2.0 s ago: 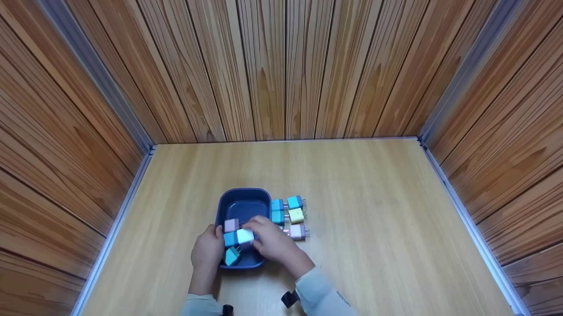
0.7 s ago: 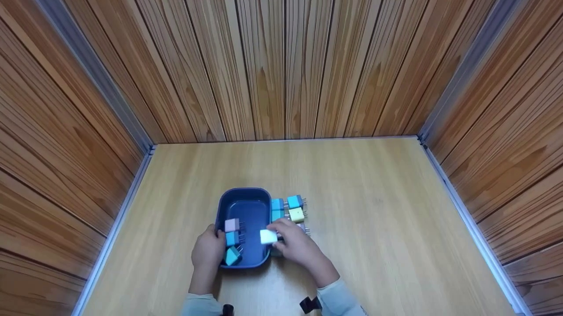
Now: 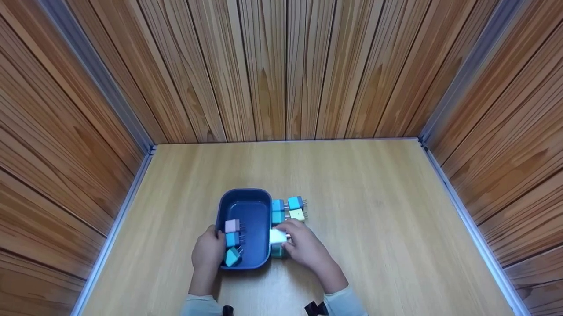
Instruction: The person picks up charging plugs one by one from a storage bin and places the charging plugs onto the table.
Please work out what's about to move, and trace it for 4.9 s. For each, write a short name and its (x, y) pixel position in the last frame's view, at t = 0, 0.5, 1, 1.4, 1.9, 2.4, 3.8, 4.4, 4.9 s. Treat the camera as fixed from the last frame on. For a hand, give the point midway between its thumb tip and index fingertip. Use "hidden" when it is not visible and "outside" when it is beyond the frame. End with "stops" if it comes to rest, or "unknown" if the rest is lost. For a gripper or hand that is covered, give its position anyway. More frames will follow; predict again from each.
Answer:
white charging plug: (278, 236) (286, 237) (292, 237) (295, 239) (298, 240) (299, 243) (299, 248) stops
right hand: (282, 236) (292, 235) (296, 235) (301, 236) (304, 240) (305, 243) stops

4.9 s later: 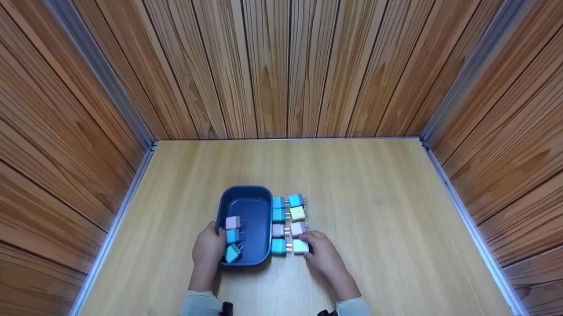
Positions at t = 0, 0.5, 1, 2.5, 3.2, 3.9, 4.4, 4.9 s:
right hand: (305, 244) (306, 244) (311, 236) (253, 245) (245, 249) (237, 251) stops

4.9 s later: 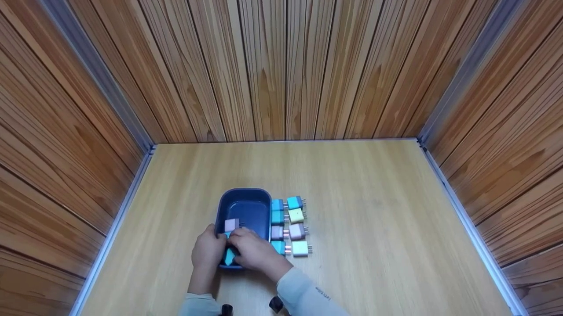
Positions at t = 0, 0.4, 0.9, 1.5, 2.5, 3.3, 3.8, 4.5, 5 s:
teal green charging plug: (230, 256) (229, 257) (229, 258) (230, 258) (240, 248) (247, 236) (256, 224) (269, 214) (277, 211)
right hand: (233, 251) (233, 257) (233, 257) (233, 258) (242, 247) (250, 235) (260, 223) (273, 213) (281, 211)

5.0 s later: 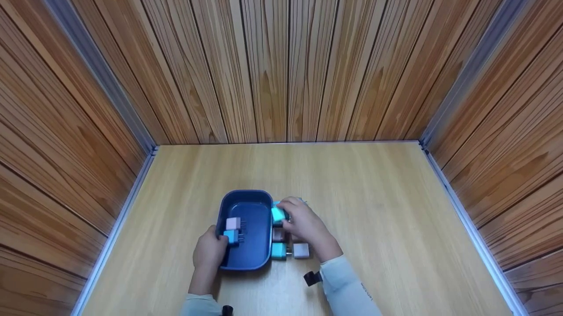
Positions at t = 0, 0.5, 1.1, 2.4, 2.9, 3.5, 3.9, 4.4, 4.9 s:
teal green charging plug: (278, 213) (287, 209) (295, 206) (311, 202) stops
right hand: (283, 213) (292, 209) (300, 206) (317, 200) (319, 199) (318, 199) (318, 201) (316, 199) (312, 199)

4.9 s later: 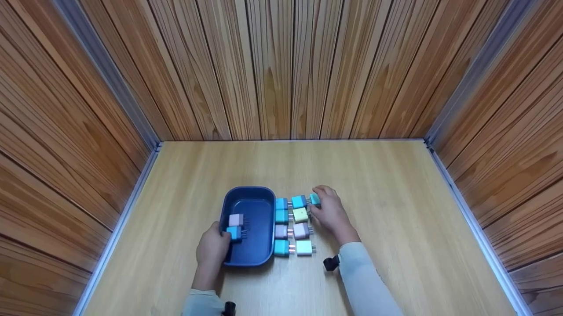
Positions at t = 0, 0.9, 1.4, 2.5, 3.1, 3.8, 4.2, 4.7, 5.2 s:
right hand: (316, 196) (296, 201) (275, 212) (242, 233) (239, 234) (236, 235) (236, 234) (237, 232) (241, 226)

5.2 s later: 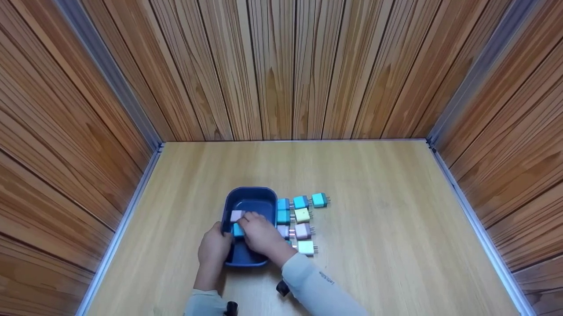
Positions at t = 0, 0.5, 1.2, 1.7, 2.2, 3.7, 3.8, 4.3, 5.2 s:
light blue charging plug: (238, 230) (243, 227) (252, 225) (263, 219) (273, 219) (304, 211) (307, 211) (314, 210) (318, 211)
right hand: (243, 226) (247, 225) (254, 224) (267, 218) (277, 218) (310, 209) (312, 209) (319, 209) (323, 209)

